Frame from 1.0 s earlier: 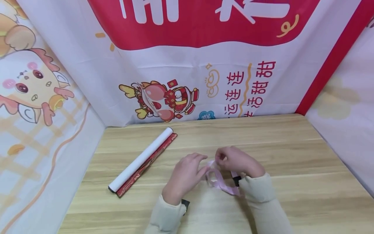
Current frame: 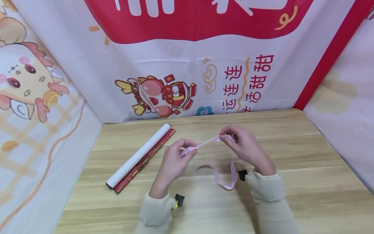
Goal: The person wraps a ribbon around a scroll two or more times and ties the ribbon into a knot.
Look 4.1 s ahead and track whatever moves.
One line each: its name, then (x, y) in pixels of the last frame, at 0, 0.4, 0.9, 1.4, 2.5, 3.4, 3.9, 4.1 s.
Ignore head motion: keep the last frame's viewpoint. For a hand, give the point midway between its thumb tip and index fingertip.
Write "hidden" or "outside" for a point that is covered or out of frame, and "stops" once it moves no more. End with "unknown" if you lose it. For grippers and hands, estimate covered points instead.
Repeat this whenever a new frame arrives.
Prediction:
pink satin ribbon: (233, 166) (232, 163) (220, 134) (195, 124) (226, 158) (222, 160) stops
left hand: (194, 148) (183, 148) (156, 137) (112, 133) (151, 158) (156, 152) stops
right hand: (217, 137) (215, 142) (227, 133) (265, 117) unknown

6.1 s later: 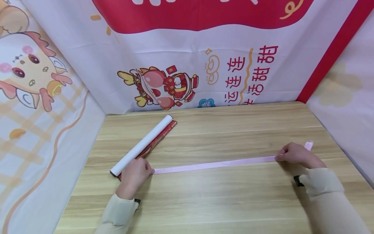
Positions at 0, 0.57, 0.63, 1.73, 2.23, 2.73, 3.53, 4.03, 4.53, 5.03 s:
pink satin ribbon: (225, 164) (226, 164) (226, 164) (227, 164) (226, 165) (228, 164) (228, 164) (228, 164) (235, 164) (236, 163)
rolled white and red scroll: (144, 147) (144, 147) (144, 147) (145, 149) (144, 149) (144, 149) (177, 155) (204, 165) (226, 169) (224, 170)
left hand: (149, 172) (149, 170) (148, 171) (134, 154) (136, 157) (134, 158) (165, 166) (200, 173) (223, 180) (192, 168)

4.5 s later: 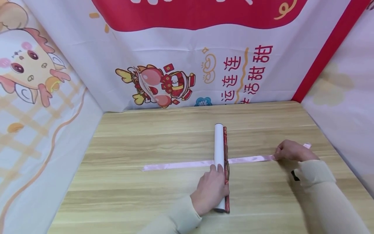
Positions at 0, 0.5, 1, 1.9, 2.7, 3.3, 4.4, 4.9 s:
pink satin ribbon: (230, 161) (231, 161) (231, 160) (231, 161) (231, 160) (236, 153) (244, 148) (239, 148)
left hand: (219, 177) (188, 165) (169, 165) (143, 167) (214, 118) (256, 119) (236, 156) (231, 153)
right hand: (272, 157) (273, 157) (272, 158) (249, 159) (249, 159) (249, 159) (239, 153) (245, 147)

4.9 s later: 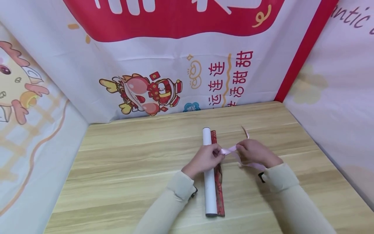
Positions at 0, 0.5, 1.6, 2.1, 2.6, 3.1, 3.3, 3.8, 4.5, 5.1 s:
pink satin ribbon: (229, 150) (217, 154) (209, 158) (209, 158) (208, 159) (207, 157) (206, 158) (205, 157) (208, 158) (209, 159)
left hand: (221, 155) (215, 140) (139, 135) (197, 154) (197, 156) (194, 155) (193, 154) (194, 155) (200, 157) (202, 156)
right hand: (234, 149) (233, 151) (233, 150) (227, 149) (211, 155) (210, 154) (209, 153) (208, 158) (210, 154) (211, 156)

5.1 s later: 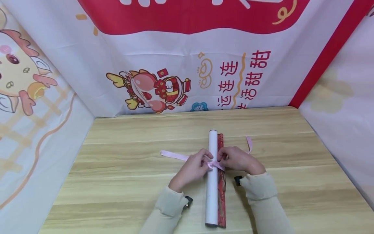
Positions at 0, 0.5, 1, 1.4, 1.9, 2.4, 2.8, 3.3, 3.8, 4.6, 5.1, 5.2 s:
pink satin ribbon: (214, 164) (213, 164) (212, 163) (212, 163) (213, 163) (216, 163) (214, 164) (214, 165) (211, 164) (212, 166) (204, 166) (203, 165)
rolled white and red scroll: (215, 177) (215, 177) (215, 177) (215, 177) (215, 177) (215, 177) (215, 177) (215, 177) (210, 177) (212, 178) (204, 176) (202, 176)
left hand: (207, 161) (208, 163) (201, 155) (202, 152) (181, 144) (200, 161) (195, 166) (183, 165) (177, 165) (204, 171) (200, 167) (198, 167)
right hand: (217, 162) (217, 163) (217, 162) (217, 162) (222, 159) (221, 162) (223, 164) (231, 164) (227, 163) (214, 164) (207, 164) (205, 163)

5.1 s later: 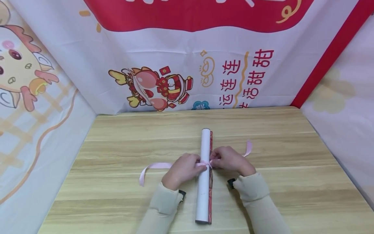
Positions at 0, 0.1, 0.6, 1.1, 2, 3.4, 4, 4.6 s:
left hand: (201, 166) (200, 165) (195, 165) (191, 167) (186, 186) (203, 145) (198, 150) (201, 152)
right hand: (208, 163) (207, 162) (210, 163) (211, 163) (211, 161) (211, 161) (238, 145) (245, 149)

